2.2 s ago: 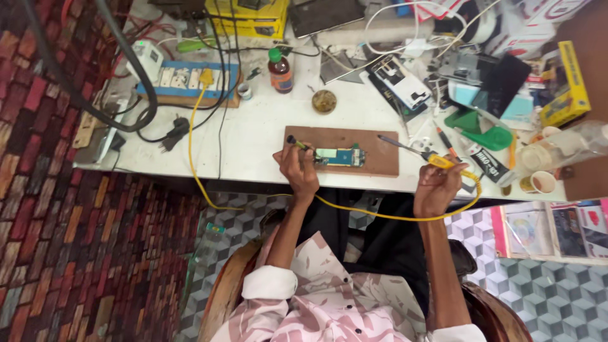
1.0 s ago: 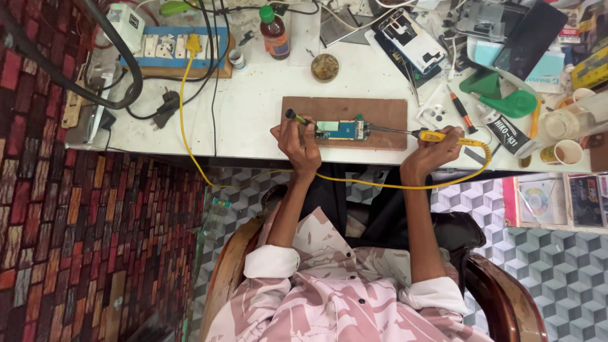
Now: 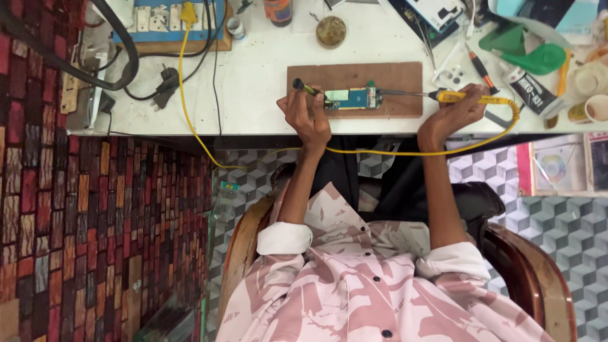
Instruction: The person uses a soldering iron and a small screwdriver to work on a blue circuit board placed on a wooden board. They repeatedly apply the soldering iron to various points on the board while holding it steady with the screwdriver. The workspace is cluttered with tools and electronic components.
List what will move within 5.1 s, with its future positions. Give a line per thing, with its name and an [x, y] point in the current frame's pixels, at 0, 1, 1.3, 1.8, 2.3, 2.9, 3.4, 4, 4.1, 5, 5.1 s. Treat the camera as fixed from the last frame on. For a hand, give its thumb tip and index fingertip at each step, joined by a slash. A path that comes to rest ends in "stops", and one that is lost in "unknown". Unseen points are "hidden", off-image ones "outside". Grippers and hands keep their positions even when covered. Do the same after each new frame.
yellow soldering iron: [447, 96] [439, 85] [452, 96] [443, 96] [444, 96] [445, 91] [449, 97] [441, 99] stops
right hand: [479, 89]/[467, 96] [468, 84]/[462, 79] [489, 96]/[468, 95] [478, 89]/[463, 93] [479, 90]/[464, 94] [479, 86]/[467, 87] [483, 91]/[477, 90] [477, 96]/[471, 92] [482, 102]/[479, 93] [478, 95]/[470, 95] [478, 95]/[471, 93]

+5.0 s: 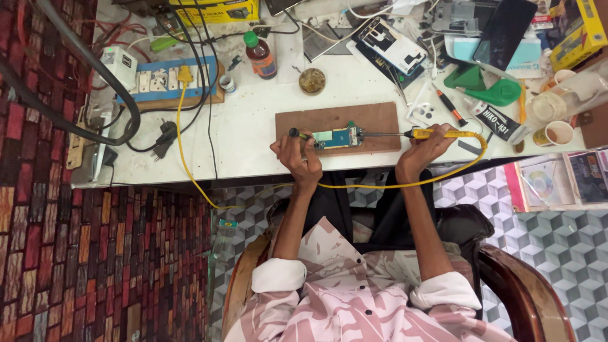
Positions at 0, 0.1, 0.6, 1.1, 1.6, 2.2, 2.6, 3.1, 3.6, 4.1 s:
yellow soldering iron: [419, 133] [419, 132] [420, 129] [423, 128] [430, 132] [430, 133] [434, 133] [432, 128] [433, 127] [437, 128]
black and green screwdriver: [302, 135] [303, 135] [303, 133] [256, 148] [252, 140] stops
left hand: [309, 136]/[310, 136] [309, 137]/[310, 136] [309, 134]/[310, 134] [264, 147]/[264, 142] [232, 153]/[243, 127] [215, 143]/[212, 119] [219, 147]/[220, 121] [251, 175]/[253, 150] [247, 173]/[257, 156] [263, 174]/[263, 174]
right hand: [448, 126]/[442, 126] [448, 125]/[442, 124] [449, 123]/[442, 121] [451, 129]/[448, 123] [461, 133]/[446, 132] [457, 136]/[455, 131] [461, 135]/[457, 130] [462, 131]/[450, 128] [463, 129]/[451, 125] [466, 130]/[452, 131]

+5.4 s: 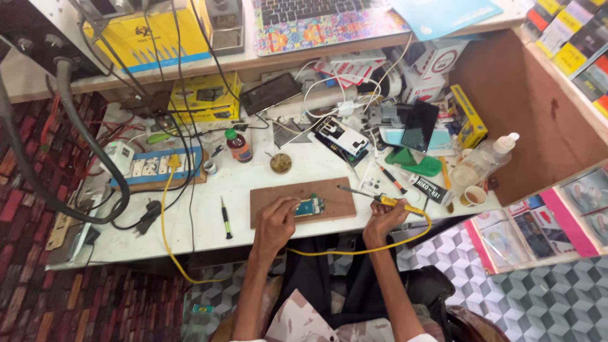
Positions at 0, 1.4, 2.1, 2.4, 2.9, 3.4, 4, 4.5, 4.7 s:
yellow soldering iron: [386, 200] [393, 204] [395, 210] [397, 206] [399, 207] [399, 204] [396, 201] stops
left hand: [294, 203]/[298, 199] [248, 211]/[245, 206] [254, 213]/[247, 207] [257, 215]/[245, 203] [263, 202]/[259, 204] [284, 206]/[283, 203] [292, 205]/[294, 200] [295, 206]/[297, 202] [298, 202]/[301, 198]
right hand: [405, 198]/[398, 203] [413, 199]/[401, 208] [417, 206]/[403, 211] [420, 204]/[409, 208] [419, 202]/[409, 205] [418, 203]/[407, 207] [415, 202]/[404, 206] stops

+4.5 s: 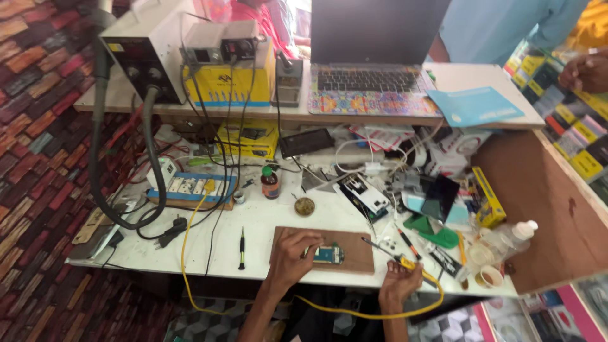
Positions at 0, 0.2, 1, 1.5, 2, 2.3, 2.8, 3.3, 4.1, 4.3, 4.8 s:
left hand: [317, 243]/[319, 240] [320, 240]/[323, 236] [332, 241]/[338, 241] [334, 245]/[347, 236] [330, 248]/[335, 242] [328, 252]/[335, 248] [327, 247]/[336, 247] [333, 250]/[341, 241] [328, 249]/[343, 243] [324, 238]/[334, 235] [244, 254]/[231, 253]
right hand: [421, 262]/[411, 263] [423, 262]/[411, 265] [429, 271]/[414, 278] [427, 272]/[414, 277] [430, 273]/[414, 279] [430, 273]/[413, 277] [429, 273]/[413, 276] [425, 272]/[412, 274] [424, 273]/[410, 277] [422, 273]/[410, 278] [420, 270]/[407, 277]

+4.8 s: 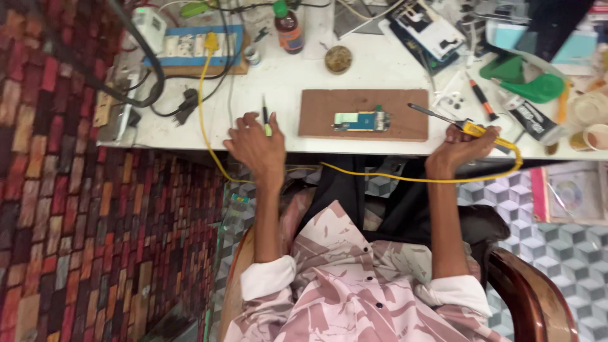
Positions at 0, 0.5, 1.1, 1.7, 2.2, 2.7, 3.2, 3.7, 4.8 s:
yellow soldering iron: [470, 128] [473, 127] [474, 126] [473, 130] [463, 128] [462, 122] [457, 124] [452, 117] [395, 52]
black and green screwdriver: [266, 118] [286, 107] [321, 109] [328, 112] [337, 114] [330, 119] [333, 120] [328, 116] [328, 122]
left hand: [272, 118]/[256, 117] [278, 114]/[275, 118] [315, 107]/[309, 97] [329, 107]/[330, 108] [340, 111]/[338, 109] [334, 116]/[334, 116] [334, 116]/[333, 113] [329, 112]/[330, 114] [330, 119]/[330, 121]
right hand: [500, 128]/[478, 136] [504, 130]/[485, 133] [503, 128]/[484, 130] [503, 132]/[484, 132] [506, 121]/[482, 123] [503, 121]/[479, 117] [494, 130]/[468, 127] [489, 127]/[467, 120] [410, 51]/[410, 47]

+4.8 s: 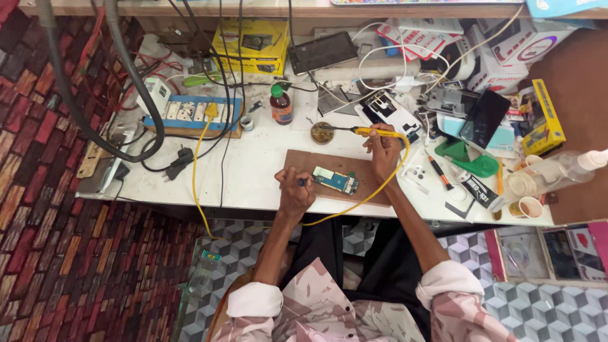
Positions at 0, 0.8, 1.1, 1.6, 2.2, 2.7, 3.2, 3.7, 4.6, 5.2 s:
yellow soldering iron: [361, 130] [359, 132] [356, 133] [359, 132] [354, 136] [420, 170] [421, 187] [415, 188] [415, 177] [414, 166]
right hand: [373, 130]/[372, 128] [366, 132]/[365, 130] [366, 131]/[365, 129] [365, 133]/[365, 130] [362, 138]/[363, 136] [452, 171]/[434, 170] [455, 184]/[437, 185] [450, 187]/[431, 186] [448, 166]/[432, 170] [445, 149]/[431, 157]

